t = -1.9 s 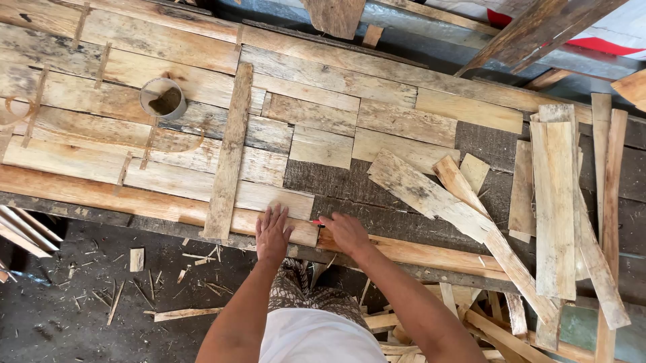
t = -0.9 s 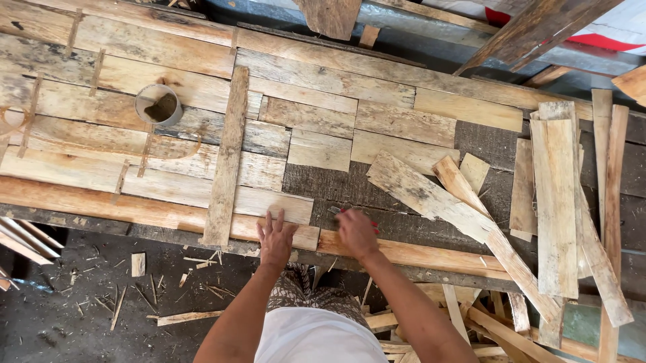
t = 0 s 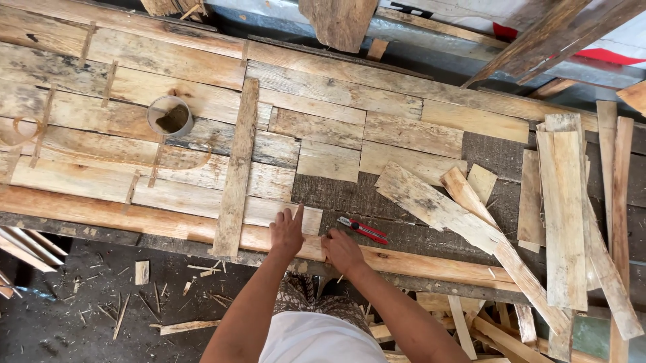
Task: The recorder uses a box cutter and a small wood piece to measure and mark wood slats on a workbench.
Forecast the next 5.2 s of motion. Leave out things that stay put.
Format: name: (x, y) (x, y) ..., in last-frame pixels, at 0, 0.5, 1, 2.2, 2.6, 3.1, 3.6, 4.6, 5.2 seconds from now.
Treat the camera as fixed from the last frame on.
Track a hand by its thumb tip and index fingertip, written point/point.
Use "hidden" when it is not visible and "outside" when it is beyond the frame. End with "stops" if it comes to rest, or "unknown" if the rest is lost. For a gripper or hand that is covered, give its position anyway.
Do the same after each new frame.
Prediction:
red box cutter: (363, 230) (363, 230) (363, 230) (428, 190) (431, 188) (423, 188) (376, 189) (367, 183) (372, 180)
wide mottled wood slat with jagged edge: (436, 209) (436, 209) (436, 209) (437, 208) (437, 208) (423, 207) (375, 211) (370, 203) (376, 190)
left hand: (304, 240)/(300, 203) (304, 241)/(300, 207) (307, 240)/(302, 212) (322, 221)/(317, 214) (313, 222)/(307, 216) (300, 213)/(298, 205) (297, 203)/(295, 195) (293, 197)/(294, 202) (302, 200)/(304, 193)
right hand: (324, 246)/(324, 240) (327, 253)/(325, 239) (341, 243)/(338, 231) (422, 196)/(431, 187) (420, 198)/(435, 190) (417, 191)/(425, 190) (368, 193)/(376, 193) (358, 190)/(368, 194) (363, 189)/(369, 189)

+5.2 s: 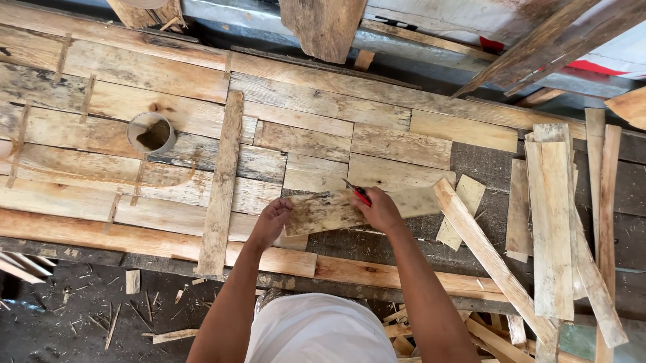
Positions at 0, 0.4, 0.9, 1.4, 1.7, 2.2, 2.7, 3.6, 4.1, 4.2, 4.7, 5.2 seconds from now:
red box cutter: (360, 195) (352, 199) (351, 190) (346, 193) (345, 195) (345, 194) (343, 194) (370, 196) stops
wide mottled wood slat with jagged edge: (363, 207) (354, 219) (353, 213) stops
left hand: (290, 214)/(292, 207) (287, 212)/(278, 186) (278, 227)/(277, 214) stops
right hand: (351, 204)/(358, 203) (346, 205)/(352, 203) (344, 196)/(354, 192) (340, 200)/(350, 196) (339, 201)/(347, 195) (340, 199)/(347, 196) (340, 200)/(348, 194) (365, 200)/(371, 197) stops

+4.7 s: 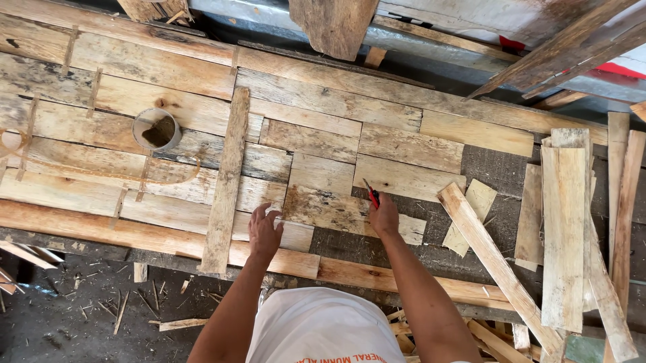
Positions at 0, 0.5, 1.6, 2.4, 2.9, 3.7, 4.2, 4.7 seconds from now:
red box cutter: (372, 198) (372, 198) (370, 197) (314, 194) (306, 195) stops
left hand: (281, 225)/(279, 215) (281, 225)/(278, 213) (288, 226)/(294, 204) (304, 231)/(298, 200) stops
right hand: (369, 203)/(374, 196) (369, 203)/(375, 199) (368, 201)/(373, 198) (315, 199)/(313, 186) (313, 201)/(307, 187) (312, 200)/(304, 187) (320, 202)/(303, 188) (320, 202)/(304, 188)

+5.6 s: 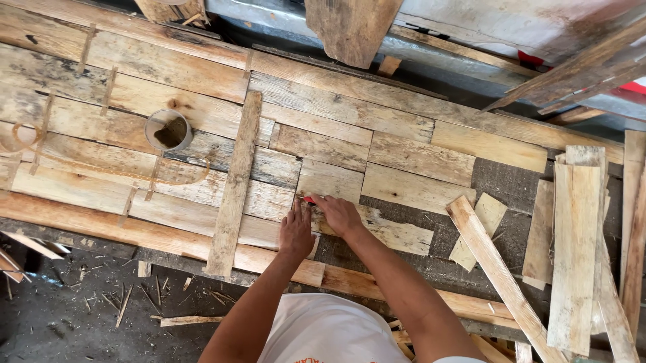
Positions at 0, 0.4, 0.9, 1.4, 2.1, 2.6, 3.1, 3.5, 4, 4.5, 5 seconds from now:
red box cutter: (311, 201) (315, 202) (319, 202) (326, 204) (335, 206) (343, 208) (350, 209) (363, 213) (369, 214) (386, 217) (397, 221)
right hand: (327, 206)/(312, 194) (331, 207)/(317, 193) (338, 210)/(322, 195) (346, 212)/(327, 197) (356, 214)/(337, 201) (360, 214)/(345, 203) (366, 216)/(351, 204) (378, 218)/(364, 205) (381, 220)/(370, 208) (403, 226)/(388, 212) (407, 229)/(397, 214)

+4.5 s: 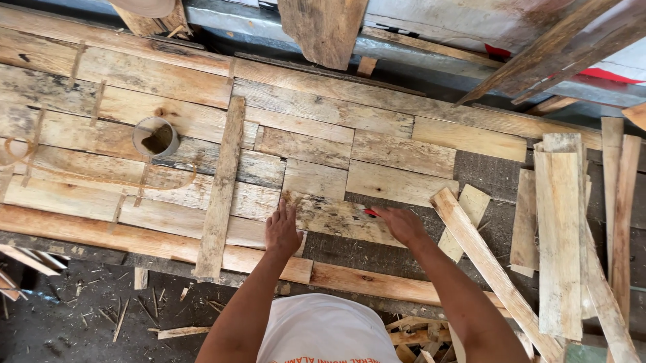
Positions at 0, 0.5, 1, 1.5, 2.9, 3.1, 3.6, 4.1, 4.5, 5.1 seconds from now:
red box cutter: (371, 213) (381, 215) (299, 200) (295, 199) (296, 198) (299, 198) (311, 200) (341, 207) (370, 215) (408, 226)
right hand: (388, 220)/(373, 207) (391, 222)/(381, 208) (312, 206)/(300, 192) (307, 203)/(297, 193) (313, 203)/(299, 191) (314, 204)/(300, 191) (326, 205)/(313, 198) (358, 215)/(341, 202) (381, 220)/(370, 209) (416, 233)/(412, 223)

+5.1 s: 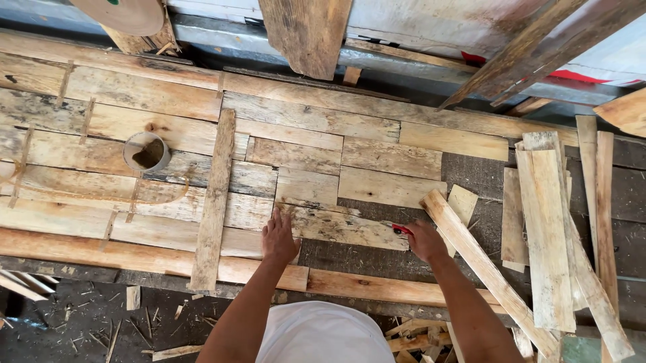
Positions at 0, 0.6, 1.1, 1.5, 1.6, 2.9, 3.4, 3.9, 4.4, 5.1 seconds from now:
red box cutter: (401, 229) (410, 232) (410, 232) (410, 232) (410, 232) (397, 225) (396, 224) (351, 214) (340, 214) (339, 216)
thin wood sliver: (321, 207) (313, 207) (327, 186) (324, 226) (331, 250) hidden hidden hidden hidden hidden
left hand: (298, 242)/(284, 212) (294, 234)/(286, 209) (296, 227)/(287, 215) (283, 227)/(283, 214) (272, 228)/(276, 216) (298, 258)/(296, 250) (281, 238)/(279, 230) (278, 211)/(274, 192) (280, 207)/(273, 185) (281, 208)/(276, 186)
right hand: (409, 235)/(405, 226) (346, 215)/(349, 212) (354, 205)/(355, 203) (349, 237)/(350, 237) (347, 256)/(348, 256) (403, 234)/(404, 219) (403, 237)/(405, 222) (350, 222)/(354, 214) (338, 222)/(345, 215) (337, 224)/(343, 215)

